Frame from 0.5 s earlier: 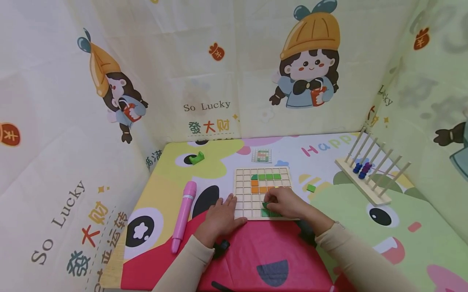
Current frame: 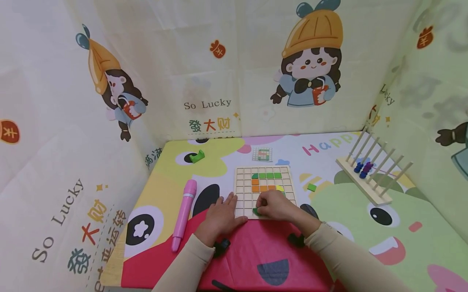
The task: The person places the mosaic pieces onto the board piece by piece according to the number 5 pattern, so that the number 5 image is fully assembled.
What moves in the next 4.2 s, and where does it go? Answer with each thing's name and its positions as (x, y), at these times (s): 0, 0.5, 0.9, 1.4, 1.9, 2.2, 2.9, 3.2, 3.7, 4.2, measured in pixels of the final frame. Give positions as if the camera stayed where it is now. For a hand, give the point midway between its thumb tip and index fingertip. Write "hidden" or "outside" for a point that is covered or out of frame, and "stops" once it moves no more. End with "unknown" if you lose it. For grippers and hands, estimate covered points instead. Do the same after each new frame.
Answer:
light green square mosaic piece: (312, 187) (312, 187) (312, 187) (312, 186) (312, 184) (312, 187) (299, 185) (277, 188) (258, 200) (256, 203)
right hand: (259, 212) (260, 213) (258, 212) (288, 191) (312, 187) (315, 190) (299, 187) (277, 190) (259, 202) (257, 205)

